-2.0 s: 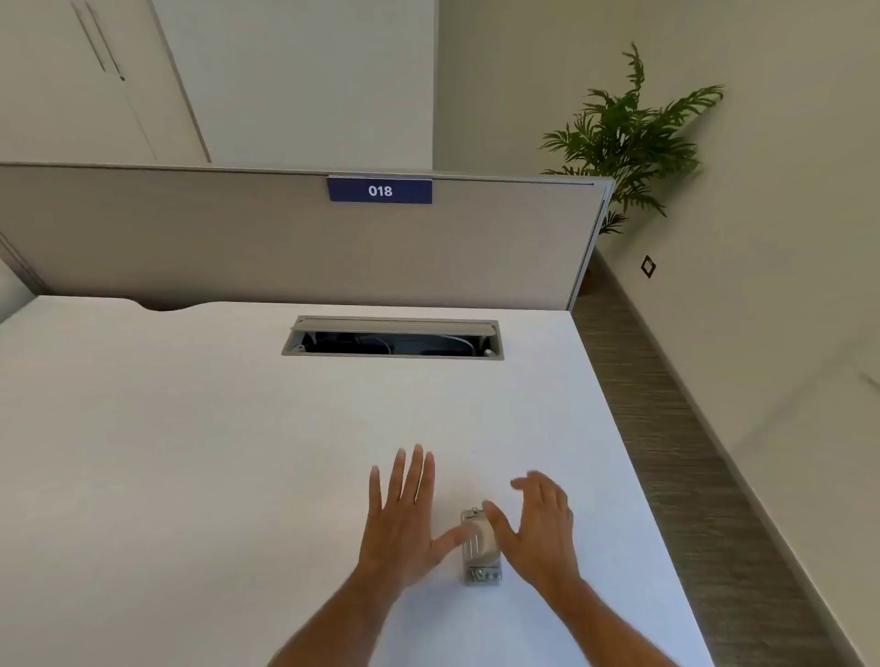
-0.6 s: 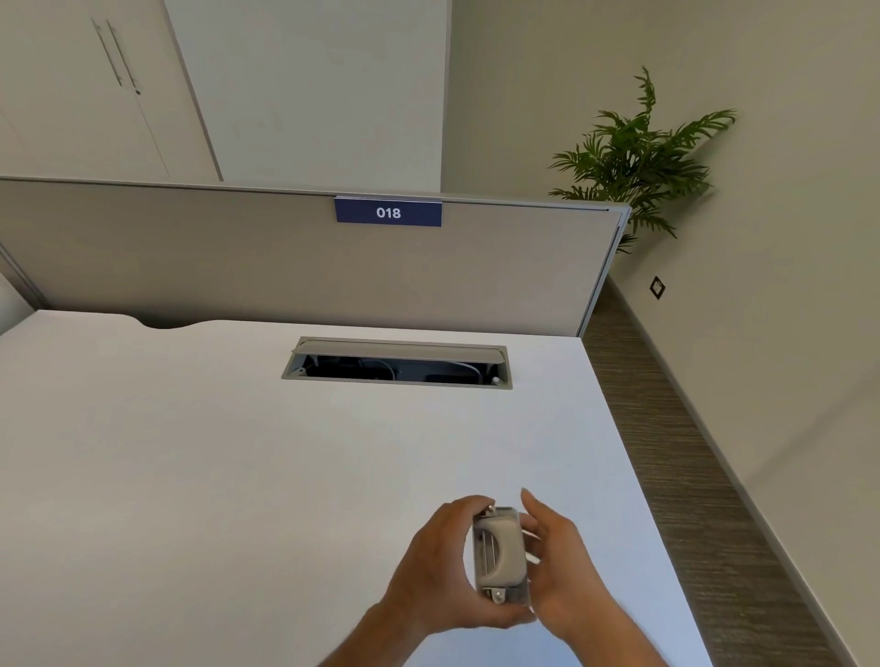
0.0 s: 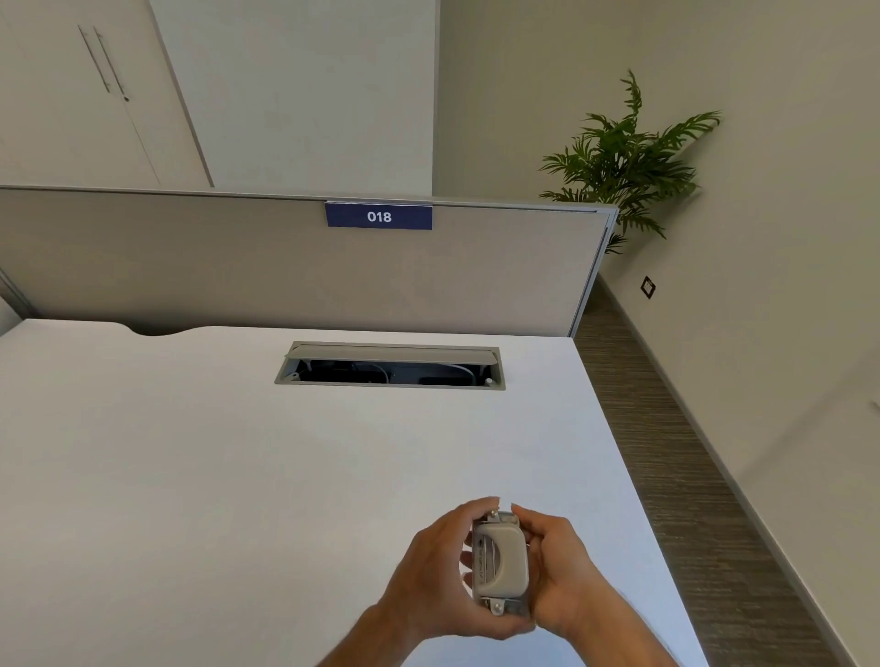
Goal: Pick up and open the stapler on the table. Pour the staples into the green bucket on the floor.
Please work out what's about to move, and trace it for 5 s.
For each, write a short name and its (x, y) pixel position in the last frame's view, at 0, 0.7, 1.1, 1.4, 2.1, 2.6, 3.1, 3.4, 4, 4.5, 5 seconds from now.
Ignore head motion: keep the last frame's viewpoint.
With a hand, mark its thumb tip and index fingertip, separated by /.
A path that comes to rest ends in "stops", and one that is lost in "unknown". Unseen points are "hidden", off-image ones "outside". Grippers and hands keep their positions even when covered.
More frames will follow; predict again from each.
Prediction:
gray metal stapler (hole punch) body: (499, 560) (488, 529) (467, 479) (466, 472) (498, 512) (501, 517) (500, 516) (501, 515) (491, 513) (462, 582) (458, 592)
clear plastic stapler tray: hidden hidden hidden hidden hidden hidden hidden hidden (523, 558) (564, 600) (557, 605)
small white bits (staples): hidden hidden hidden hidden hidden hidden hidden hidden (520, 569) (561, 605) (553, 610)
left hand: (532, 623)/(505, 503) (522, 590)/(485, 488) (508, 523)/(460, 445) (508, 512)/(457, 437) (530, 575)/(495, 457) (532, 580)/(500, 463) (530, 583)/(499, 456) (530, 581)/(498, 463) (521, 576)/(490, 466) (487, 647)/(463, 535) outside/(460, 542)
right hand: (509, 511)/(478, 532) (508, 493)/(465, 514) (490, 531)/(462, 502) (491, 535)/(459, 494) (512, 465)/(467, 479) (510, 462)/(467, 482) (502, 467)/(465, 481) (506, 467)/(464, 482) (534, 490)/(474, 507) (581, 539)/(527, 539) (569, 555)/(521, 543)

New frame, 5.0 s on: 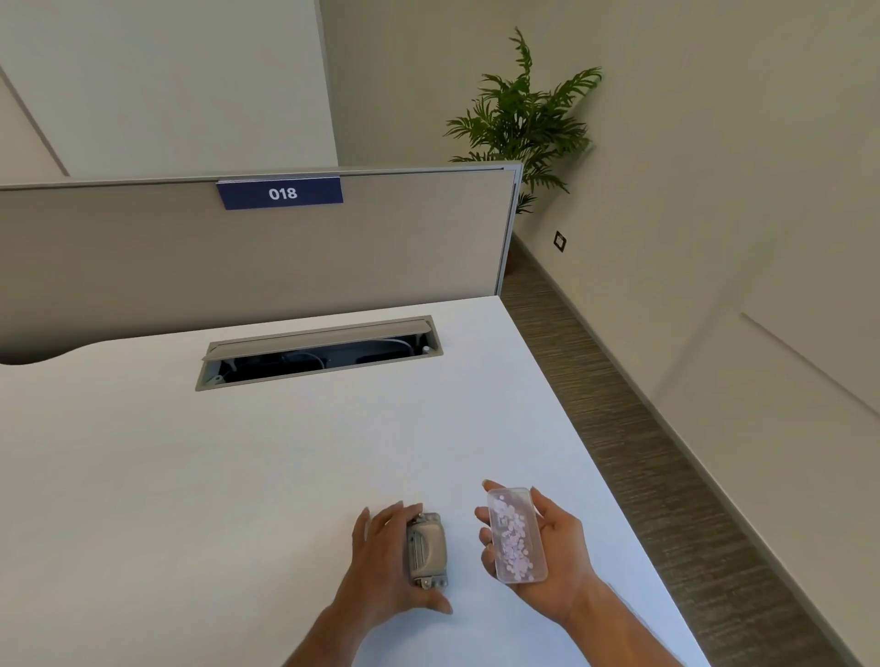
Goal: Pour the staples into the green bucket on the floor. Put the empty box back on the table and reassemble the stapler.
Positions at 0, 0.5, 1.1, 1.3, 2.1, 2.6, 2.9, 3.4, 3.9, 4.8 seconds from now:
clear plastic stapler tray: (517, 535) (514, 539) (586, 563) (659, 570) (778, 588) (694, 599) (668, 599) (659, 604) (710, 565) (734, 481)
small white bits (staples): (513, 539) (507, 543) (585, 565) (665, 571) (799, 579) (703, 589) (675, 602) (653, 593) (653, 593) hidden
left hand: (459, 611)/(421, 504) (456, 617)/(417, 500) (531, 528)/(499, 459) (605, 539)/(568, 462) (756, 518)/(708, 458) (694, 527)/(663, 482) (674, 542)/(649, 497) (673, 552)/(649, 508) (716, 529)/(682, 484) (754, 468)/(677, 404)
right hand: (521, 489)/(478, 489) (522, 499)/(484, 493) (612, 531)/(564, 515) (690, 543)/(636, 525) (791, 562)/(748, 553) (703, 582)/(679, 576) (658, 586)/(668, 584) (648, 605)/(663, 584) (730, 555)/(708, 542) (736, 472)/(720, 456)

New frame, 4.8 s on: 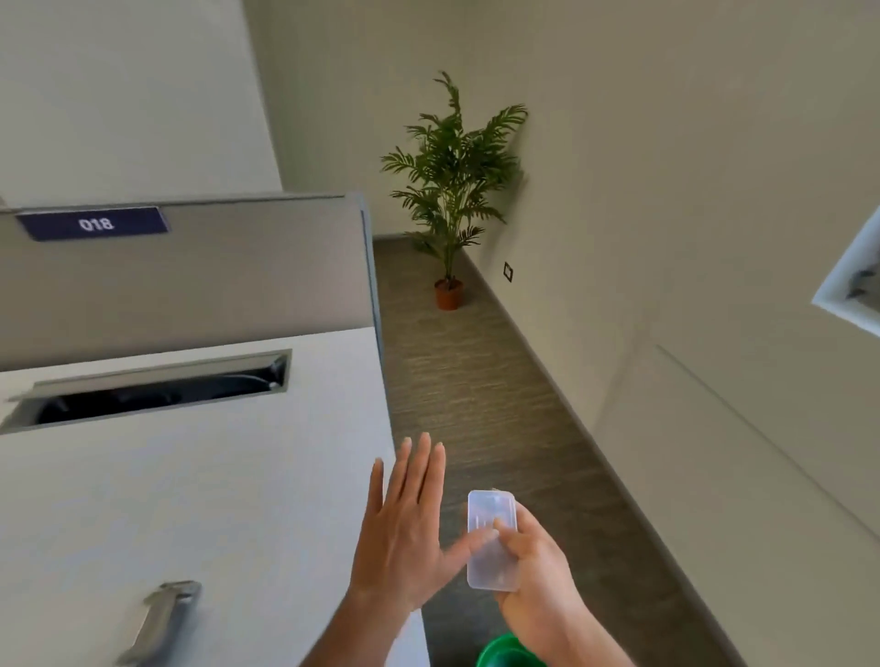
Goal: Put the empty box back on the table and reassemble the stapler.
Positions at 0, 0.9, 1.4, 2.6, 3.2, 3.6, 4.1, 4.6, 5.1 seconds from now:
gray metal stapler (hole punch) body: (162, 622) (162, 622) (166, 627) (185, 566) (187, 555) (195, 551) (203, 561) (196, 532) (212, 527)
clear plastic stapler tray: (492, 540) (231, 609) (211, 636) (187, 617) (196, 590) (188, 581) (176, 601) (169, 569) (188, 566)
left hand: (493, 526)/(442, 447) (172, 621)/(172, 529) outside/(164, 561) (175, 611)/(190, 522) (182, 593)/(194, 510) (188, 586)/(196, 502) (163, 526)/(173, 533) (152, 496)/(161, 502) (161, 569)/(176, 546)
right hand: (498, 529)/(482, 508) (227, 614)/(227, 597) (216, 621)/(216, 613) (207, 547)/(172, 564) (205, 526)/(177, 543) (196, 526)/(164, 536) (188, 526)/(146, 538) (190, 554)/(160, 552) (213, 562)/(180, 549)

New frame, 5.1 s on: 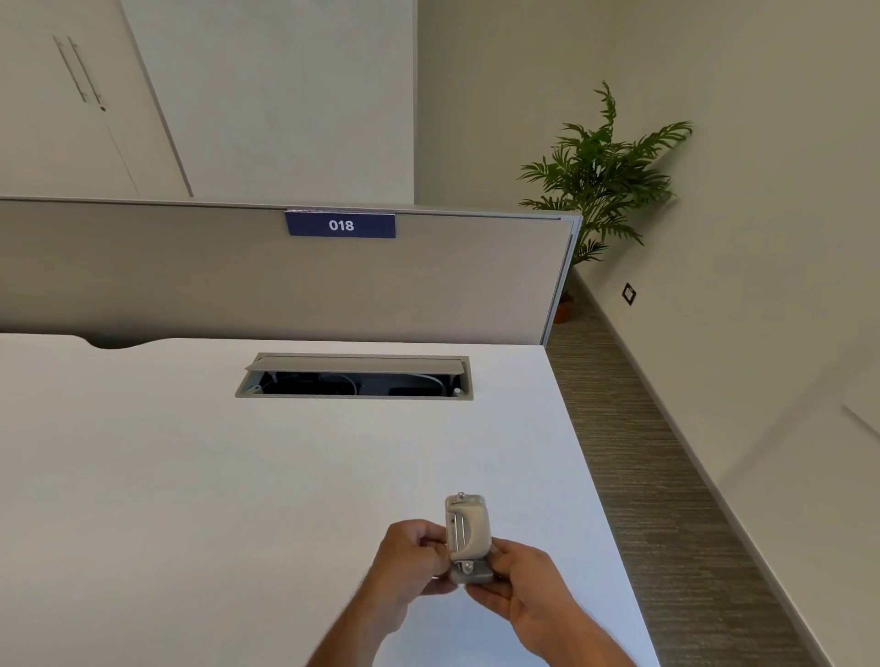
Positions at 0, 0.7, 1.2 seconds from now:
gray metal stapler (hole punch) body: (467, 534) (466, 538) (473, 556)
clear plastic stapler tray: (472, 572) (470, 577) (476, 595)
right hand: (493, 574)/(466, 555) (488, 576)/(463, 569) (491, 526)/(476, 532)

